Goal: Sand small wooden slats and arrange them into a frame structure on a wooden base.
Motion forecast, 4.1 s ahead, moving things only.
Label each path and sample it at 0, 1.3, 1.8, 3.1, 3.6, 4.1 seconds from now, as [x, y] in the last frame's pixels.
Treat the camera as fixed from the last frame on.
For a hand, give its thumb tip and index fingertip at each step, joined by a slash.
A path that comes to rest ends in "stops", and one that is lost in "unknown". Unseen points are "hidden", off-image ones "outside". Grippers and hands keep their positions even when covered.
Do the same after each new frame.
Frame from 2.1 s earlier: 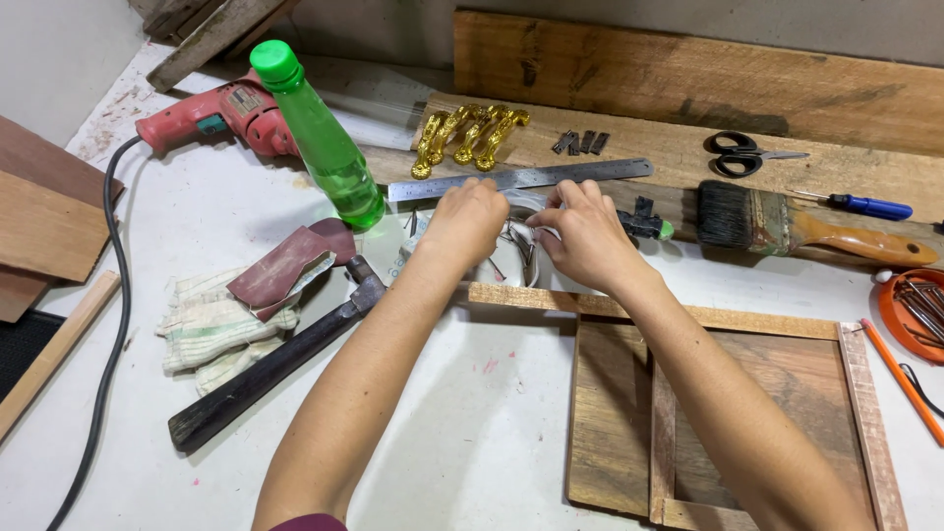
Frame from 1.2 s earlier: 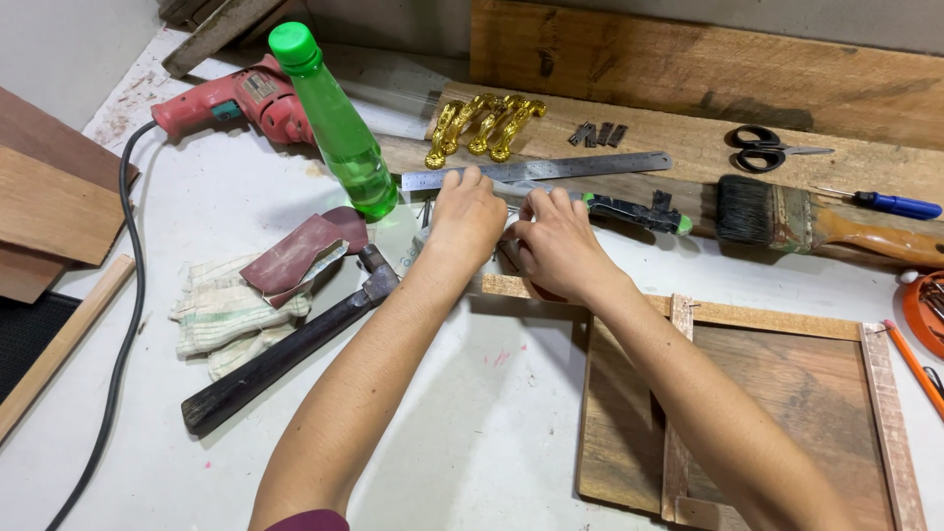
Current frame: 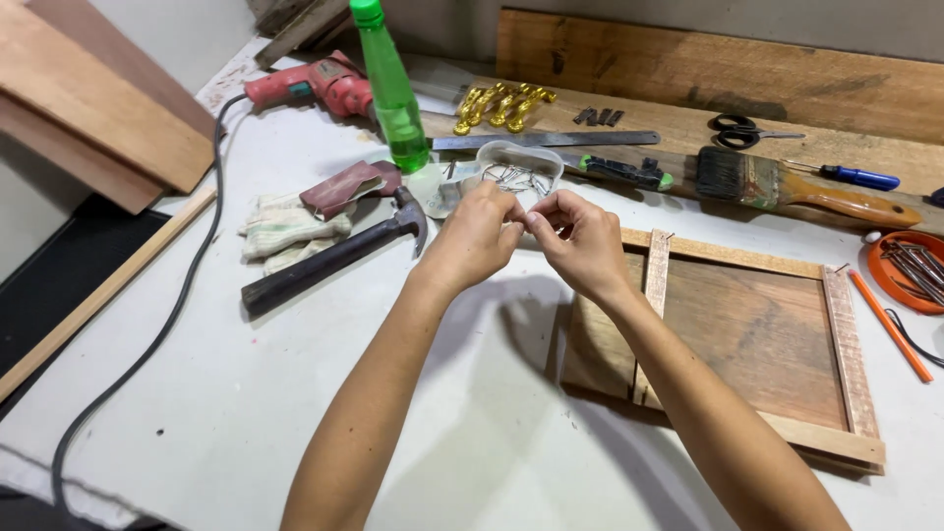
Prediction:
claw hammer with black handle: [339, 257] [323, 248] [410, 217] [870, 376] [860, 380] [855, 379]
small metal nail: [527, 220] hidden [433, 234] [934, 423] [922, 425] [931, 436]
left hand: [517, 228]/[516, 221] [366, 219]/[369, 198] [408, 246]/[392, 208] [882, 462]/[890, 387] [868, 452]/[883, 385] [897, 448]/[888, 387]
right hand: [530, 215]/[533, 216] [376, 209]/[380, 205] [443, 241]/[445, 231] outside outside outside/[942, 437]

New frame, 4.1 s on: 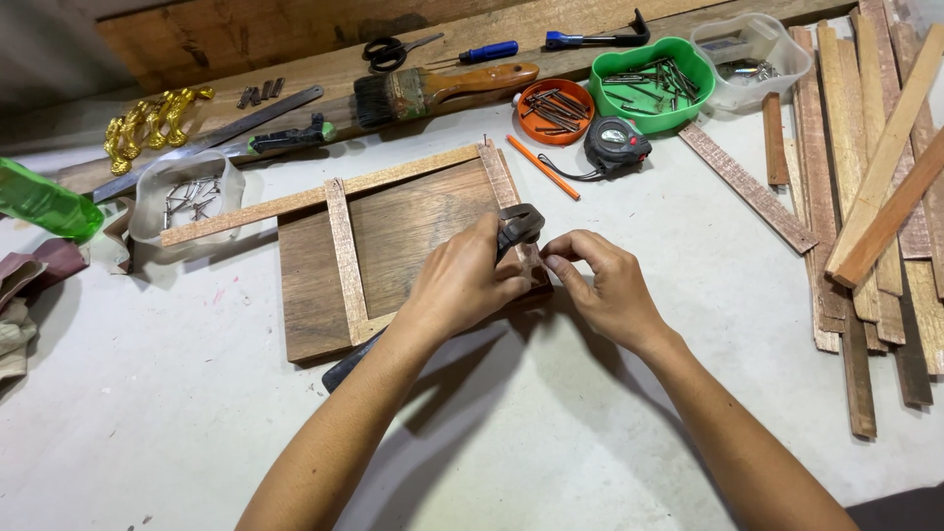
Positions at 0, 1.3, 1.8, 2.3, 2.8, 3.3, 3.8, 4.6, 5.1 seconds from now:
claw hammer with black handle: [506, 237] [512, 262] [508, 259] [506, 259] [506, 257] [510, 251] [520, 256] [521, 257] [515, 243]
left hand: [518, 282]/[498, 237] [497, 286]/[499, 259] [499, 296]/[495, 262] [500, 294]/[492, 262] [502, 295]/[495, 260] [525, 266]/[509, 245] [527, 271]/[509, 260] [524, 268]/[502, 260] [526, 257]/[500, 244]

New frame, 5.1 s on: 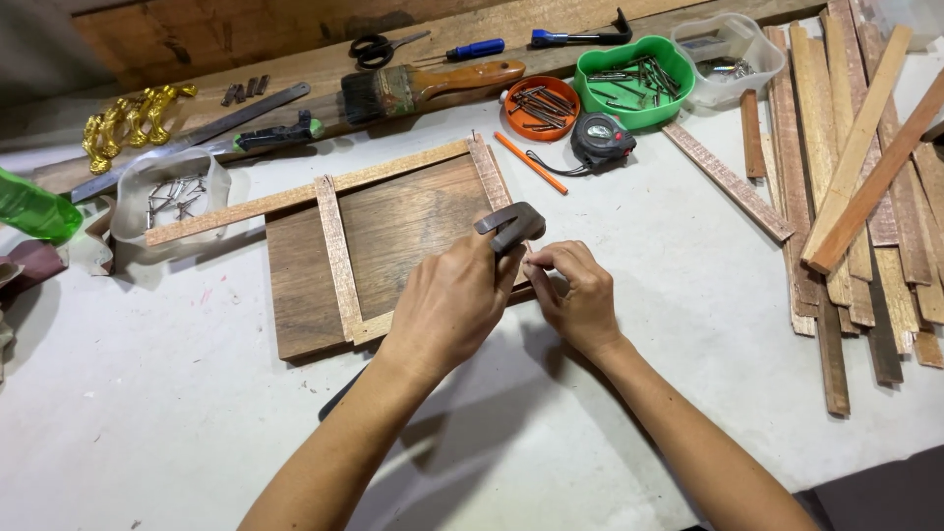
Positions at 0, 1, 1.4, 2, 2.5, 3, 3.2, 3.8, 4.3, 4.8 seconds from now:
claw hammer with black handle: [501, 239] [503, 248] [497, 231] [505, 248] [502, 239] [492, 236] [496, 247] [463, 256] [502, 237] [507, 251]
left hand: [513, 253]/[487, 241] [513, 256]/[492, 246] [511, 246]/[491, 237] [510, 260]/[492, 246] [516, 251]/[495, 252] [502, 252]/[483, 254] [509, 257]/[486, 261] [489, 282]/[478, 250] [516, 247]/[497, 228] [508, 264]/[496, 250]

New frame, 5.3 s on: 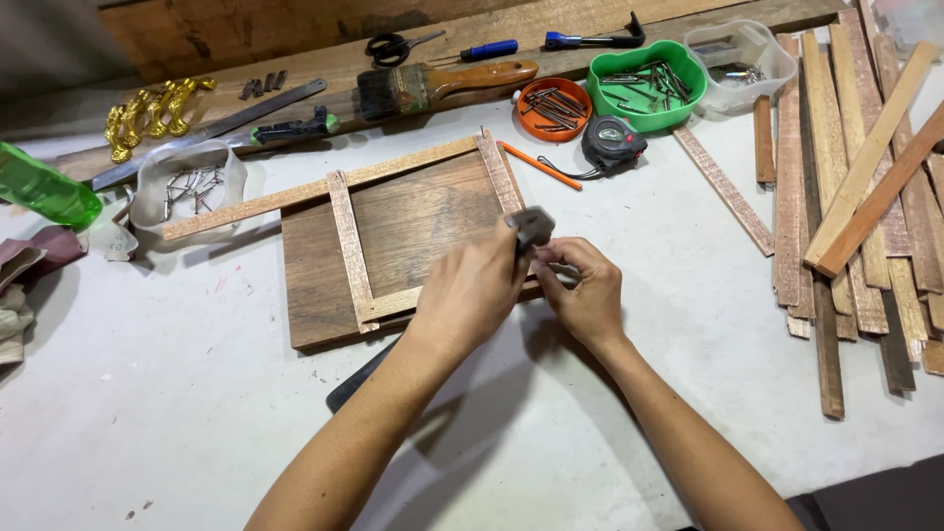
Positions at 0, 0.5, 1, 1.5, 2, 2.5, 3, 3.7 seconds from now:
claw hammer with black handle: [521, 237] [513, 240] [506, 249] [379, 346] [231, 412] outside outside outside
small metal nail: [535, 258] [532, 258] [531, 259] [527, 266] [524, 273] [524, 273] hidden hidden
left hand: [525, 245]/[509, 235] [520, 246]/[499, 246] [514, 262]/[490, 253] [457, 309]/[449, 272] [317, 366]/[303, 320] [104, 383]/[71, 342] outside outside
right hand: [537, 263]/[538, 255] [534, 264]/[537, 260] [538, 262]/[538, 257] [477, 301]/[474, 248] [345, 366]/[306, 331] [114, 418]/[37, 360] outside [24, 312]/outside

